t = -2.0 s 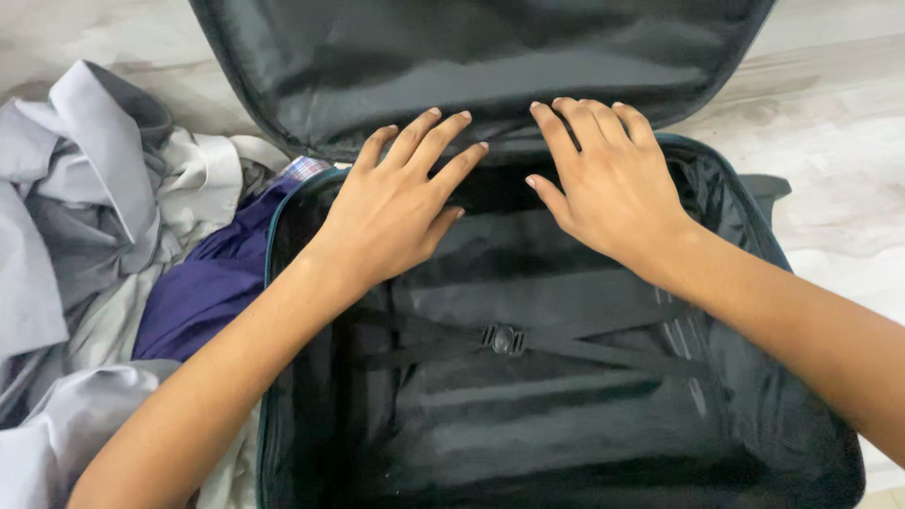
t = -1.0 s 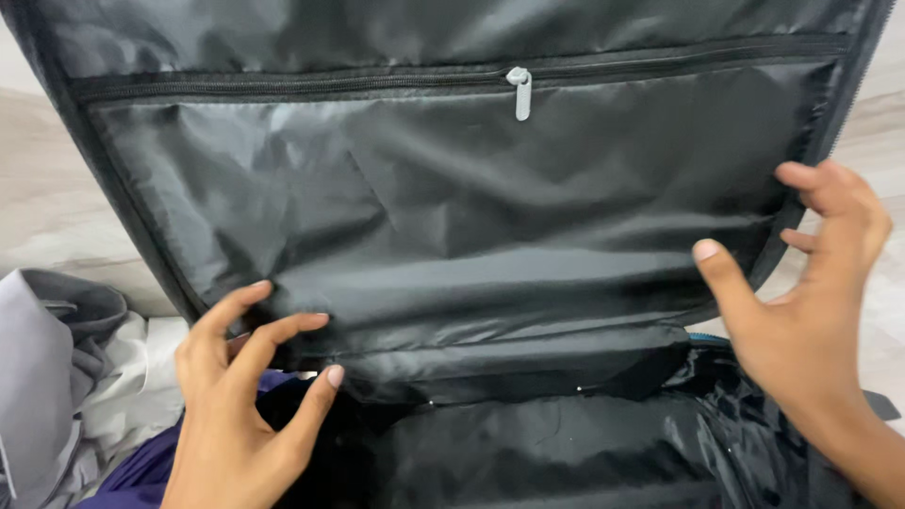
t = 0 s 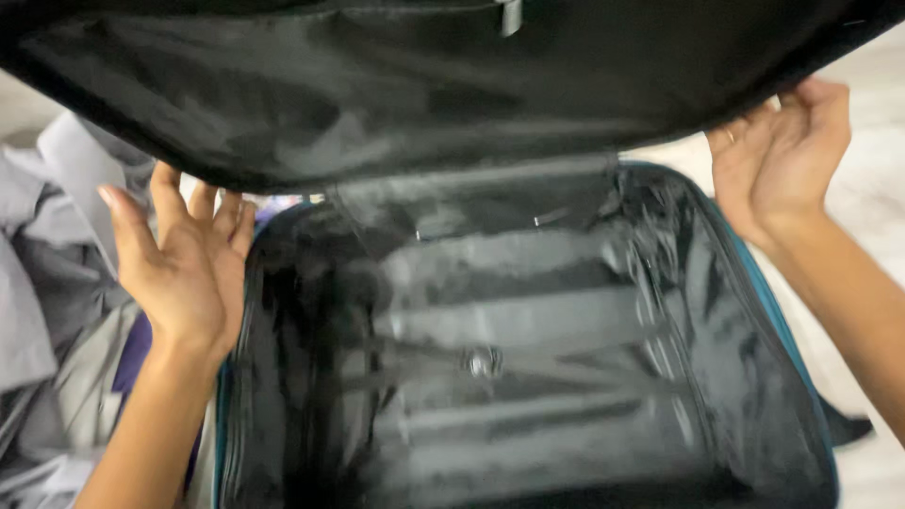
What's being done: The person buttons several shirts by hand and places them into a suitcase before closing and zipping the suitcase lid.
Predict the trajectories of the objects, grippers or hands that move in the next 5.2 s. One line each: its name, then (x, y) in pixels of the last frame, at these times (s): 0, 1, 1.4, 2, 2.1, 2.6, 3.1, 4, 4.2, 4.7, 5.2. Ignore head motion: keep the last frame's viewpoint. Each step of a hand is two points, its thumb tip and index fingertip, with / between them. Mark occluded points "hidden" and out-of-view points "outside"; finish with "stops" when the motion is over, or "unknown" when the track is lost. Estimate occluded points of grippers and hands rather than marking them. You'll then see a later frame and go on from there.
teal suitcase: (502, 283) (530, 390) (515, 376) (479, 357) (483, 354) (513, 356) (528, 346) (522, 346) (511, 348) (511, 345) (494, 365)
left hand: (98, 188)/(186, 131) (394, 325)/(369, 248) (287, 193)/(303, 194) (282, 185)/(303, 191) (282, 183)/(295, 190) (280, 179)/(293, 184) (520, 204)/(515, 141) (603, 171)/(590, 143) (603, 174)/(598, 143) outside outside
right hand: (837, 68)/(762, 51) (496, 312)/(494, 229) (357, 275)/(358, 198) (318, 245)/(307, 177) (318, 243)/(306, 176) (479, 158)/(500, 157) (602, 132)/(595, 132) (801, 243)/(795, 238) (843, 348)/(842, 342) outside outside

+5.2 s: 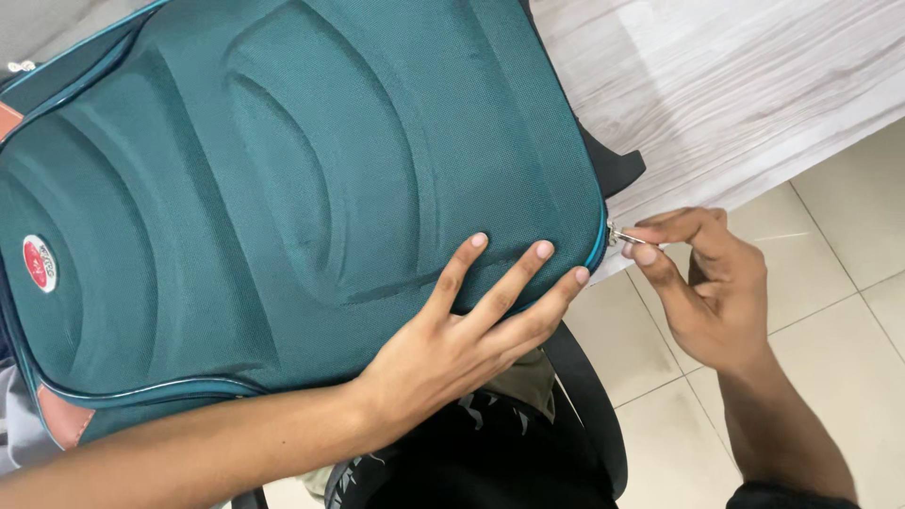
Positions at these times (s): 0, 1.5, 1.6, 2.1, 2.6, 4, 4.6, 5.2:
teal suitcase: (297, 184) (273, 191) (268, 190) (280, 198) (268, 223) (263, 188) (263, 197) (258, 214)
left hand: (522, 346)/(559, 291) (450, 358)/(481, 320) (447, 363)/(472, 325) (416, 399)/(429, 393) (421, 441)/(441, 420) (412, 377)/(393, 388) (427, 377)/(408, 390) (322, 410)/(312, 430)
right hand: (640, 250)/(641, 239) (513, 339)/(532, 345) (511, 349)/(531, 352) (504, 392)/(520, 384) (474, 492)/(479, 450) (433, 333)/(372, 295) (424, 328)/(370, 287) (409, 342)/(377, 299)

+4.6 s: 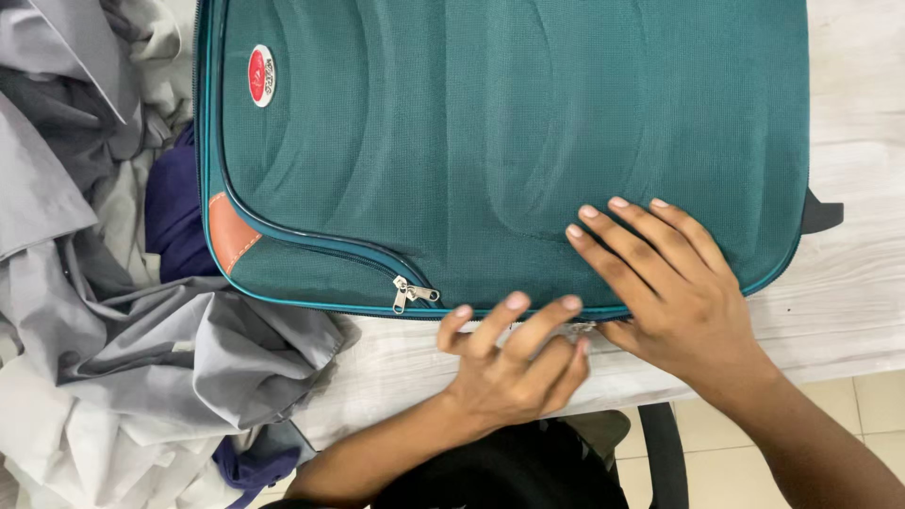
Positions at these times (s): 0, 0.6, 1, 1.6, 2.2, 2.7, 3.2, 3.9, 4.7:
teal suitcase: (502, 127) (495, 139) (489, 161) (473, 171) (471, 169) (463, 174) (467, 179) (474, 177) (453, 180)
left hand: (584, 342)/(556, 351) (464, 345)/(444, 362) (485, 368)/(469, 372) (430, 369)/(407, 386) (441, 361)/(433, 341) (419, 361)/(413, 351) (414, 358)/(415, 355) (465, 359)/(446, 360) (292, 354)/(283, 391)
right hand: (591, 295)/(572, 231) (578, 301)/(578, 242) (484, 344)/(479, 322) (500, 331)/(502, 322) (463, 345)/(475, 329) (463, 340)/(475, 325) (470, 343)/(475, 336) (487, 328)/(493, 339) (501, 318)/(515, 346)

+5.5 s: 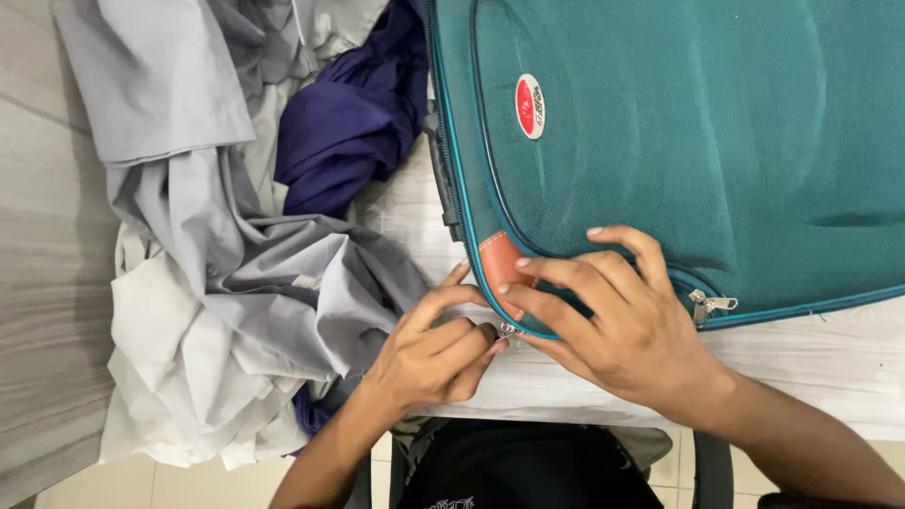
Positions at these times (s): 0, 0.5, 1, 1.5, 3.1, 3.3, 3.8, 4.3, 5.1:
teal suitcase: (686, 134) (650, 109) (651, 84) (634, 69) (695, 101) (727, 113) (707, 73) (743, 57) (787, 93)
left hand: (496, 339)/(486, 335) (417, 190)/(406, 197) (385, 31)/(378, 31) outside outside outside outside outside (619, 209)/(593, 207)
right hand: (520, 334)/(511, 289) (509, 303)/(522, 294) (493, 257)/(529, 219) (464, 4)/outside outside outside outside unknown

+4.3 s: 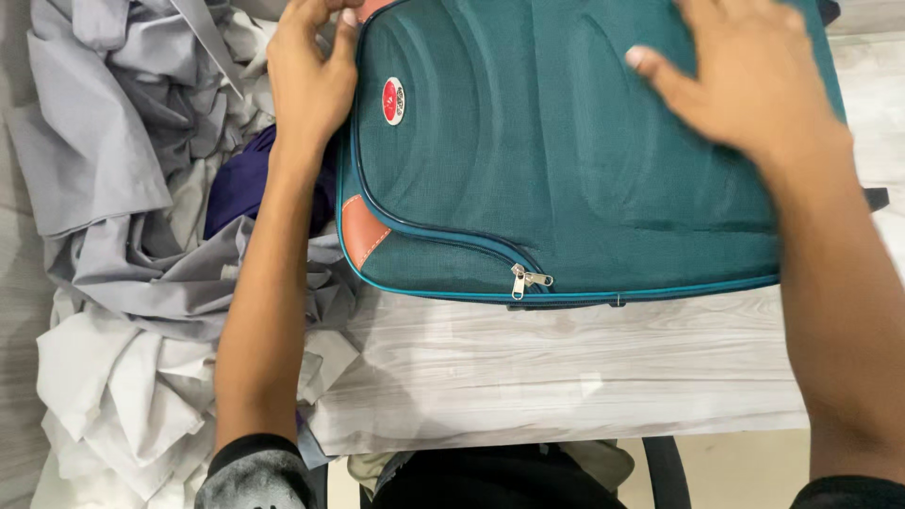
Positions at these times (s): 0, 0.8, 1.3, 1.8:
teal suitcase: (594, 124) (591, 149) (597, 145) (608, 145)
left hand: (351, 17)/(347, 8) (475, 249)/(456, 248) (520, 282)/(502, 242) (510, 267)/(500, 240)

